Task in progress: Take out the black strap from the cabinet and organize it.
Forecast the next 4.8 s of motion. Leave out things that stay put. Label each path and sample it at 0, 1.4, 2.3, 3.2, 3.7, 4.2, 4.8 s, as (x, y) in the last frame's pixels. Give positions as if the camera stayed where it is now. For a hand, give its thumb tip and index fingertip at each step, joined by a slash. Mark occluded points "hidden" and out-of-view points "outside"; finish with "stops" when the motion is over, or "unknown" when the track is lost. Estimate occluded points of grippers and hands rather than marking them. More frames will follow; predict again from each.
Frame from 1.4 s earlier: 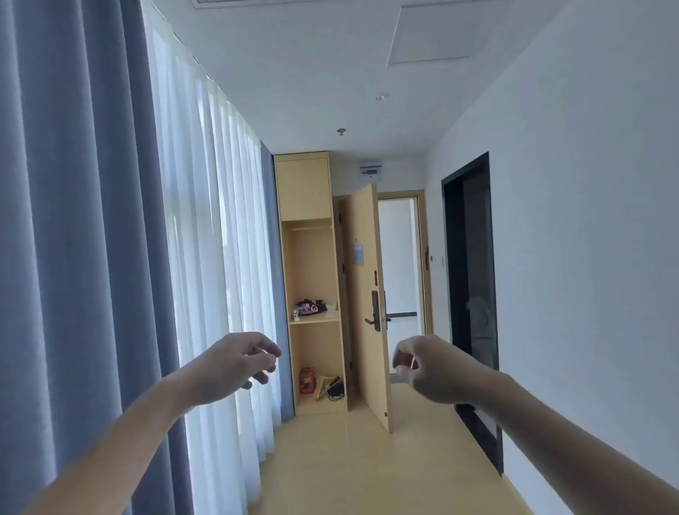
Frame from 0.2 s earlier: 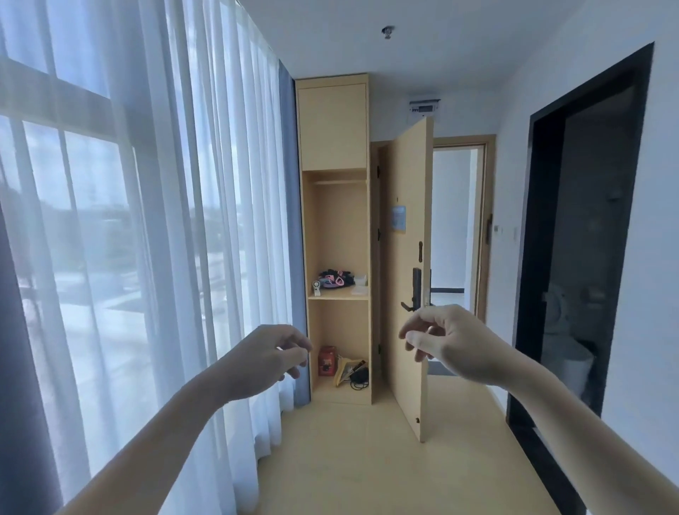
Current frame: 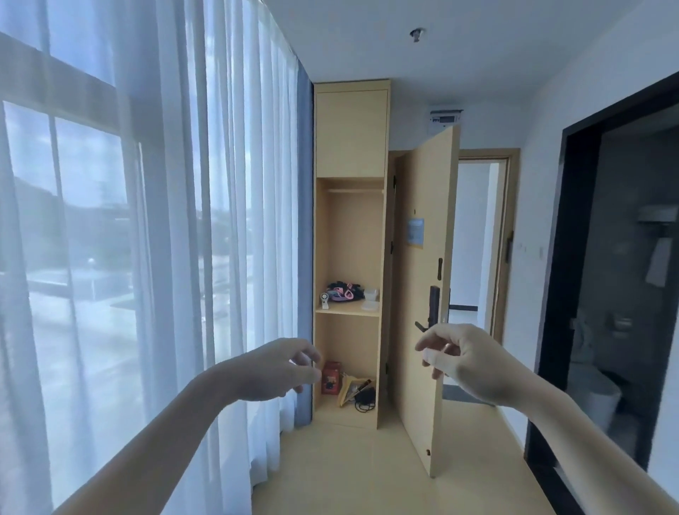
left hand: (319, 368)/(324, 362) (321, 282)/(325, 283) (332, 269)/(335, 271) (338, 278)/(340, 279) (336, 281)/(338, 281) (335, 287)/(339, 286) (338, 300)/(340, 300)
right hand: (425, 352)/(416, 355) (350, 281)/(348, 282) (360, 275)/(358, 275) (360, 278)/(358, 278) (357, 274)/(354, 274) (350, 284)/(348, 283) (348, 293)/(345, 292)

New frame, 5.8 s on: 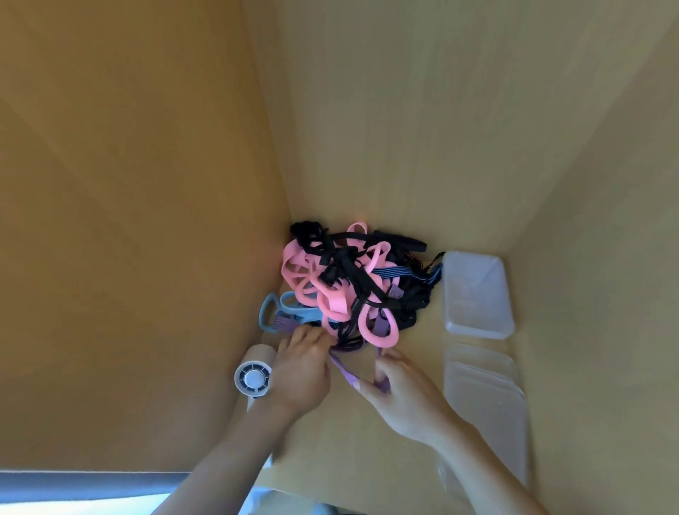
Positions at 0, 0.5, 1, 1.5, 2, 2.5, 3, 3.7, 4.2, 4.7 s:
black strap with hooks: (349, 264) (349, 264) (349, 264) (349, 264) (349, 264) (336, 276) (367, 239) (386, 242) (376, 236) (352, 265)
black strap with hooks: (411, 292) (411, 292) (411, 292) (411, 292) (411, 292) (411, 292) (402, 282) (422, 277) (416, 274) (412, 304)
pink resistance band with loop handles: (333, 296) (333, 296) (333, 296) (339, 295) (336, 304) (329, 320) (343, 319) (352, 314) (347, 326) (339, 331)
purple fabric band: (355, 379) (361, 380) (347, 401) (337, 389) stops
left hand: (314, 369)/(333, 348) (321, 368)/(339, 351) (324, 351)/(339, 341) (346, 309)/(342, 277) (330, 320)/(332, 310) (322, 346)/(320, 330) (357, 288)/(346, 273) (353, 259)/(353, 244) (352, 243)/(360, 231) (293, 247)/(284, 237)
right hand: (357, 378)/(388, 390) (372, 381)/(399, 393) (369, 393)/(368, 396) (360, 378)/(357, 379) (385, 336)/(376, 336) (357, 293)/(353, 287) (403, 247)/(395, 238) (434, 247)/(426, 251) (434, 229)/(420, 254) (408, 268)/(414, 293)

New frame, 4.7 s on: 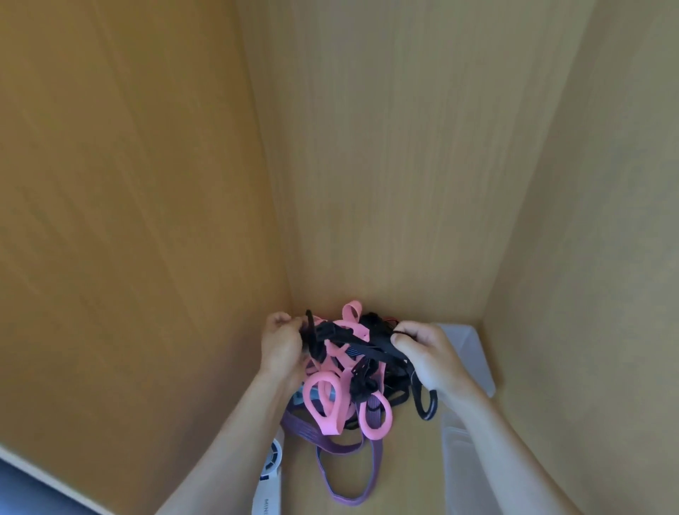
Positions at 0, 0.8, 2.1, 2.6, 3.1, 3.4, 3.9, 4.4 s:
black strap with hooks: (348, 339) (383, 316) (368, 299) (342, 313) (366, 300) (356, 310) (360, 318) (366, 310)
black strap with hooks: (401, 372) (417, 295) (414, 321) (422, 350) (410, 364) stops
left hand: (301, 326)/(294, 318) (377, 349)/(380, 338) (364, 304)/(367, 299) (329, 306)/(325, 294) (364, 316)/(362, 298) (356, 321)/(361, 304) (338, 324)/(355, 312) (336, 303)/(346, 306)
right hand: (393, 337)/(399, 356) (423, 236)/(424, 246) (407, 256)/(409, 261) (411, 292)/(422, 320) (366, 300)/(366, 309) (372, 302)/(373, 318) (381, 300)/(375, 315) (384, 301)/(370, 304)

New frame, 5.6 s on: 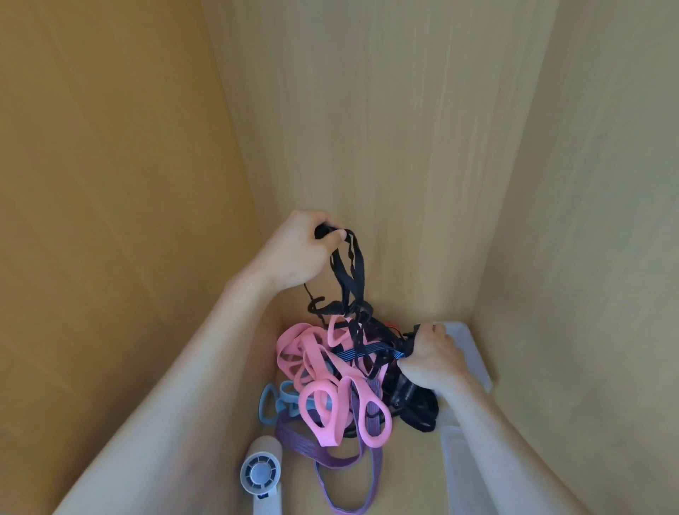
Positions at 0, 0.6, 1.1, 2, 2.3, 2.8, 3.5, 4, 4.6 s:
black strap with hooks: (354, 292) (362, 285) (370, 289) (359, 246) (368, 240) (396, 199) (389, 201) (378, 191) (377, 195)
left hand: (341, 228)/(344, 235) (348, 213)/(335, 225) (334, 264)/(349, 227) (362, 147)/(357, 158) (382, 127)/(376, 151) (407, 239)/(398, 257) (371, 192)/(360, 203) (363, 210)/(375, 201) (370, 285)/(364, 279)
right hand: (406, 361)/(421, 340) (369, 294)/(370, 286) (386, 274)/(383, 264) (392, 236)/(389, 222) (369, 178)/(356, 183) (417, 45)/(400, 62) (443, 130)/(435, 140) (383, 167)/(405, 146) (388, 162)/(388, 148)

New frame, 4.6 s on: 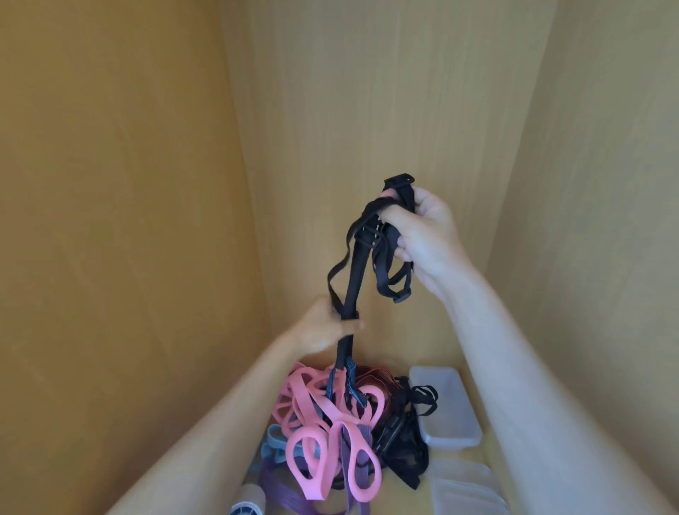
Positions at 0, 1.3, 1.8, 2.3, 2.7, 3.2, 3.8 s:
black strap with hooks: (371, 242) (386, 292) (395, 305) (401, 285) (402, 281) (396, 273) (413, 261)
blue and black striped strap: (345, 382) hidden (339, 399) (326, 408) (321, 425) (316, 443) (316, 443)
right hand: (383, 215)/(384, 203) (405, 251)/(412, 246) (415, 274)/(421, 267) (423, 254)/(432, 248) (424, 249)/(433, 242) (424, 247)/(431, 242) (443, 233)/(450, 237)

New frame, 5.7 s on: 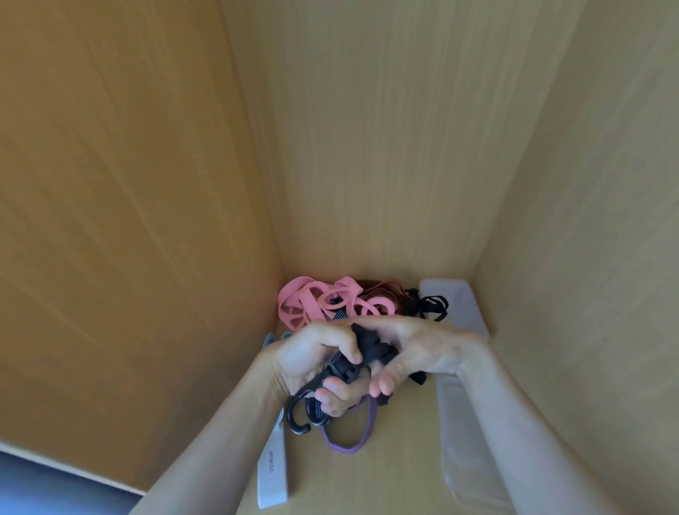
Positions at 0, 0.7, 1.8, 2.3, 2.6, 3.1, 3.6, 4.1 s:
black strap with hooks: (352, 361) (381, 392) (393, 425) (400, 432) stops
black strap with hooks: (422, 308) (422, 308) (422, 308) (422, 308) (422, 308) (412, 311) (413, 289) (427, 209)
pink resistance band with loop handles: (327, 302) (327, 302) (327, 302) (327, 302) (327, 302) (347, 303) (343, 294) (352, 303)
purple fabric band: (348, 437) (348, 437) (348, 437) (348, 437) (348, 437) (363, 335) (362, 332) (358, 369)
left hand: (377, 363)/(385, 374) (364, 443)/(356, 441) (388, 437)/(392, 418) (395, 437)/(406, 404) (380, 405)/(379, 382) (373, 364)/(369, 341) (362, 341)/(365, 334) (361, 322)/(367, 328)
right hand: (374, 405)/(337, 352) (426, 355)/(433, 364) (399, 420)/(397, 427) (414, 429)/(424, 450) (434, 395)/(446, 411) (400, 311)/(410, 334) (432, 261)/(434, 271) (468, 152)/(457, 156)

